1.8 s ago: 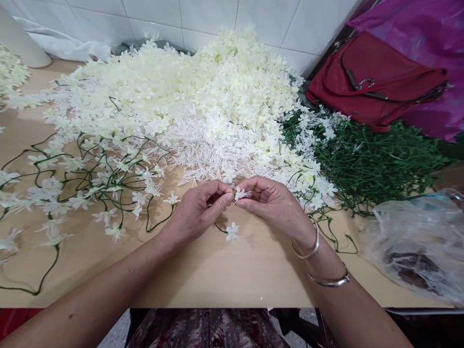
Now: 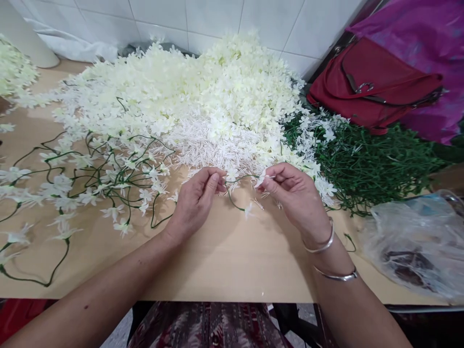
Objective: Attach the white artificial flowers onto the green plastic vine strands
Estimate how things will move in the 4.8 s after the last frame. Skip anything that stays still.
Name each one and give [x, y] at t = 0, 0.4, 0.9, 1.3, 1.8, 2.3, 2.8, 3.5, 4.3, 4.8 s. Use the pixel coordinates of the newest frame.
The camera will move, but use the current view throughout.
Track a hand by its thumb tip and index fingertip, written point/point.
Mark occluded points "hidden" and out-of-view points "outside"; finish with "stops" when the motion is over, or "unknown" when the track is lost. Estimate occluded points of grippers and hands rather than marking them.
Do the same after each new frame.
green vine strand with white flowers: [231, 191] [164, 180] hidden hidden hidden hidden hidden hidden hidden hidden
white artificial flower: hidden hidden hidden [225, 180] [231, 176] [239, 190] [226, 184] [231, 178] stops
right hand: [258, 179]/[262, 181] [197, 161]/[192, 154] [249, 174]/[248, 178] [257, 173]/[249, 169] [254, 172]/[251, 171] [246, 176]/[241, 175] [232, 187]/[229, 181] [239, 183]/[242, 176] [231, 189]/[233, 170] [231, 188]/[234, 178]

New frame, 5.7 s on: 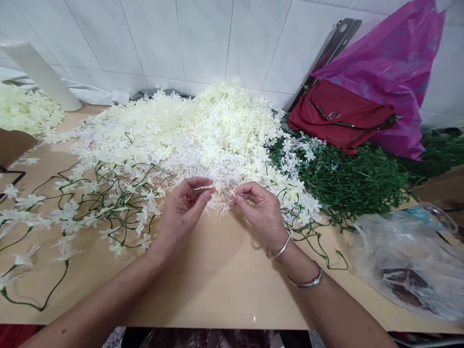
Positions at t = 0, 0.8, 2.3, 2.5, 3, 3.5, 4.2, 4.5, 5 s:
green plastic vine strand: hidden [286, 193] [220, 198] [215, 206] [217, 212] stops
left hand: [213, 190]/[210, 183] [284, 200]/[280, 187] [227, 190]/[230, 181] [227, 187]/[223, 190] [231, 197]/[229, 198] [230, 199]/[228, 201] [228, 199]/[228, 204] [229, 197]/[228, 201] [226, 195]/[227, 199]
right hand: [234, 195]/[234, 196] [225, 219]/[214, 220] [235, 191]/[239, 190] [235, 191]/[239, 191] [233, 196]/[235, 196] [230, 200]/[231, 202] [228, 200]/[234, 201] [228, 200]/[235, 197] [230, 196]/[232, 192]

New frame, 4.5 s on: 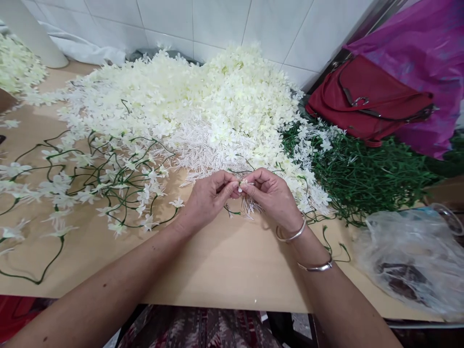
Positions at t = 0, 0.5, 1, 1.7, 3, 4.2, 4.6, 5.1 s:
white artificial flower: [241, 186] [244, 180] [246, 182] [241, 186] [238, 231] stops
green plastic vine strand: [226, 202] [225, 199] [226, 202] [225, 205] [210, 217] stops
left hand: [239, 182]/[237, 186] [237, 179]/[237, 184] [239, 182]/[239, 190] [239, 185]/[237, 192] [233, 175]/[232, 176] [238, 173]/[232, 170] [242, 176]/[236, 175] [245, 175]/[240, 173]
right hand: [239, 185]/[245, 183] [242, 181]/[242, 177] [244, 183]/[244, 184] [240, 187]/[244, 189] [255, 174]/[255, 176] [253, 174]/[251, 171] [249, 177]/[245, 177] [244, 178]/[244, 177]

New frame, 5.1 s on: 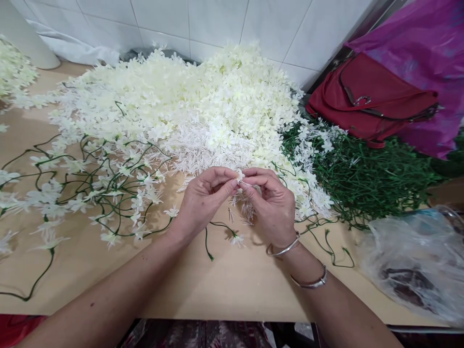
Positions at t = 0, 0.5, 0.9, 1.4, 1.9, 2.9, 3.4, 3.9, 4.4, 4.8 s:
white artificial flower: [237, 240] [237, 240] [237, 240] [237, 240] [264, 238] [241, 233] [238, 236] [240, 227] [240, 225] [242, 221]
green plastic vine strand: [210, 224] [210, 224] [210, 224] [210, 224] [240, 235] [220, 224] [217, 229] [218, 225] stops
white artificial flower: [240, 177] [241, 182] [245, 188] [258, 178] [258, 182] [236, 198] [232, 202] [229, 201] [225, 203] [231, 198]
left hand: [244, 182]/[239, 179] [244, 184]/[242, 182] [246, 185]/[243, 191] [226, 229]/[232, 231] [232, 240]/[233, 243] [229, 200]/[227, 205] [227, 203]/[226, 208] [226, 202]/[225, 206] [225, 202]/[223, 207] [225, 201]/[224, 201]
right hand: [243, 184]/[243, 183] [245, 184]/[244, 182] [241, 191]/[238, 186] [257, 179]/[261, 182] [256, 180]/[257, 178] [237, 199]/[238, 194] [229, 202]/[232, 199] [228, 200]/[231, 196] [224, 202]/[230, 200] [230, 199]/[233, 193]

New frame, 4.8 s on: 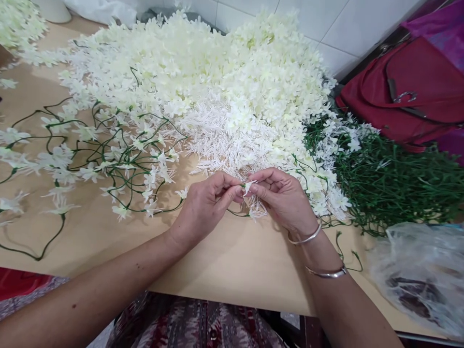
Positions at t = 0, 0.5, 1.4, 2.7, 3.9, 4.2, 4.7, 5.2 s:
bunch of green vine strands: hidden [393, 180] [393, 180] [393, 180] [295, 136] [289, 137] [297, 148] [297, 148]
left hand: [241, 189]/[240, 189] [240, 189]/[240, 193] [149, 140]/[113, 88] [279, 219]/[287, 215] [248, 153]/[247, 153] [246, 140]/[240, 145] [255, 150]/[247, 160] [265, 146]/[275, 135]
right hand: [248, 187]/[251, 181] [245, 187]/[247, 187] [269, 172]/[265, 169] [303, 157]/[295, 149] [281, 135]/[285, 109] [279, 132]/[275, 92] [264, 194]/[264, 193] [252, 187]/[247, 194]

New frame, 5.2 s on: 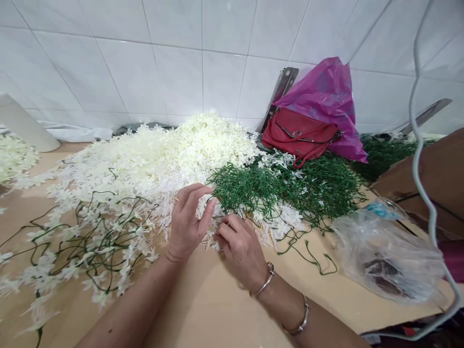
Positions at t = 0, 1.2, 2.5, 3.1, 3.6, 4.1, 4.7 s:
green plastic vine strand: [210, 200] [198, 207] [211, 292] [205, 284] stops
white plastic stamen: hidden hidden [228, 223] [227, 228] [216, 228] [218, 235] [222, 234]
white artificial flower: hidden hidden hidden [213, 239] [200, 224] [215, 235] [220, 234]
left hand: [211, 200]/[213, 192] [191, 218]/[185, 218] [212, 280]/[211, 284] [214, 239]/[212, 242] [197, 223]/[199, 223] [213, 233]/[218, 231] [219, 241]/[222, 228]
right hand: [220, 230]/[218, 238] [228, 221]/[226, 229] [232, 221]/[227, 223] [232, 227]/[228, 231] [224, 227]/[221, 233] [223, 235]/[225, 247] [226, 233]/[227, 242]

